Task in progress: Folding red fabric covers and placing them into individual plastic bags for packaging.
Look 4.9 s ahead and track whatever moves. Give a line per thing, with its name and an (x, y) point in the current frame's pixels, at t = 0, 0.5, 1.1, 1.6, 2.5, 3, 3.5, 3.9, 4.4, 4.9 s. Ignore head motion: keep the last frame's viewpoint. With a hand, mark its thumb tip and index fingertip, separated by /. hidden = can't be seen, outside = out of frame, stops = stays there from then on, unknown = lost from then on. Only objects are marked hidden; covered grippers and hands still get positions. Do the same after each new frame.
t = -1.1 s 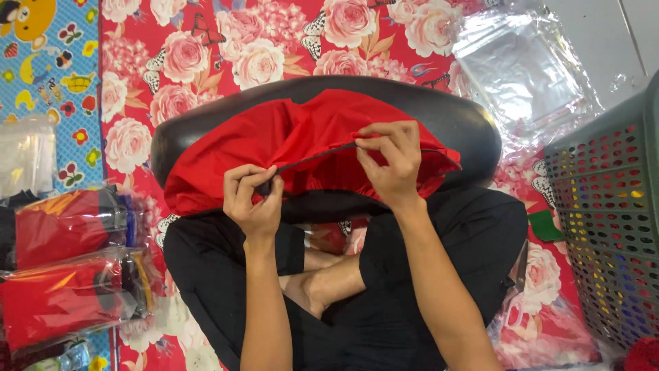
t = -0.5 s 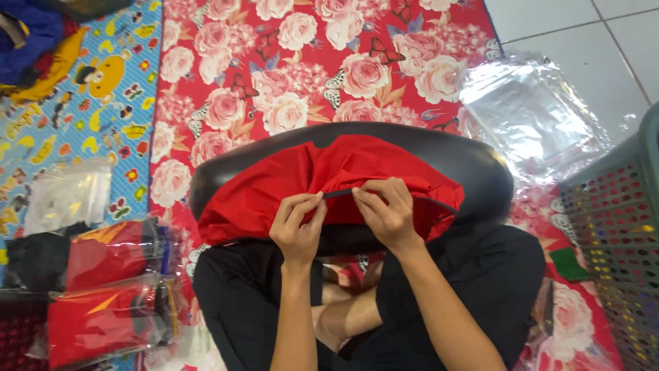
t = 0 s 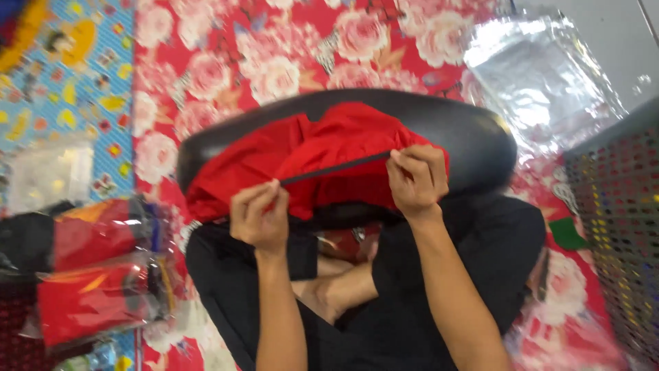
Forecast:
red fabric cover with black elastic trim: (317, 160) (310, 160) (314, 163) (316, 165) (315, 170) (337, 167) (322, 161) (317, 163) (316, 163) (325, 162)
left hand: (273, 179)/(279, 184) (263, 182)/(270, 183) (302, 178)/(306, 179) (270, 169)/(273, 176) (313, 156)/(321, 155) (262, 162)/(265, 166) (291, 162)/(289, 154) (285, 161)/(288, 169) (306, 184)/(303, 180) (332, 189)/(315, 173)
right hand: (399, 143)/(393, 153) (406, 148)/(401, 159) (367, 186)/(363, 186) (371, 164)/(367, 170) (353, 157)/(352, 167) (416, 135)/(409, 142) (387, 141)/(383, 140) (383, 159)/(378, 168) (363, 163)/(360, 155) (356, 157)/(356, 166)

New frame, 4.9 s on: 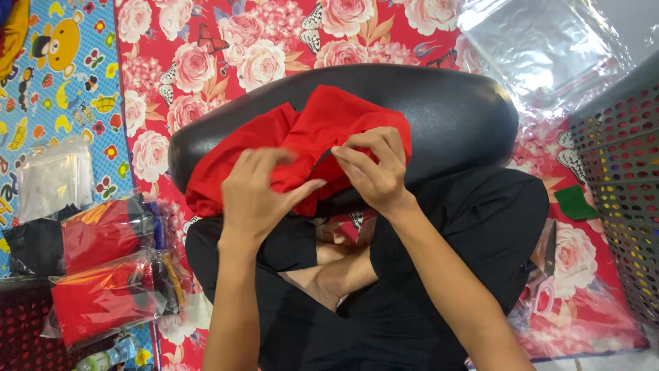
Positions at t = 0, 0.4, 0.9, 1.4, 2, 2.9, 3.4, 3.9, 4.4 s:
red fabric cover with black elastic trim: (304, 147) (297, 150) (300, 149) (292, 152) (296, 154) (289, 153) (357, 127) (343, 147) (354, 151)
left hand: (316, 175)/(296, 160) (285, 147)/(286, 150) (236, 153)/(238, 159) (282, 158)/(286, 151) (282, 172)/(285, 173) (304, 153)/(308, 157) (272, 154)/(277, 159) (237, 168)/(242, 171) (288, 168)/(291, 168)
right hand: (336, 140)/(336, 149) (353, 129)/(354, 140) (380, 118)/(377, 128) (352, 139)/(351, 137) (366, 147)/(362, 156) (347, 138)/(343, 148) (393, 116)/(385, 125) (380, 119)/(379, 126) (350, 149)/(349, 147)

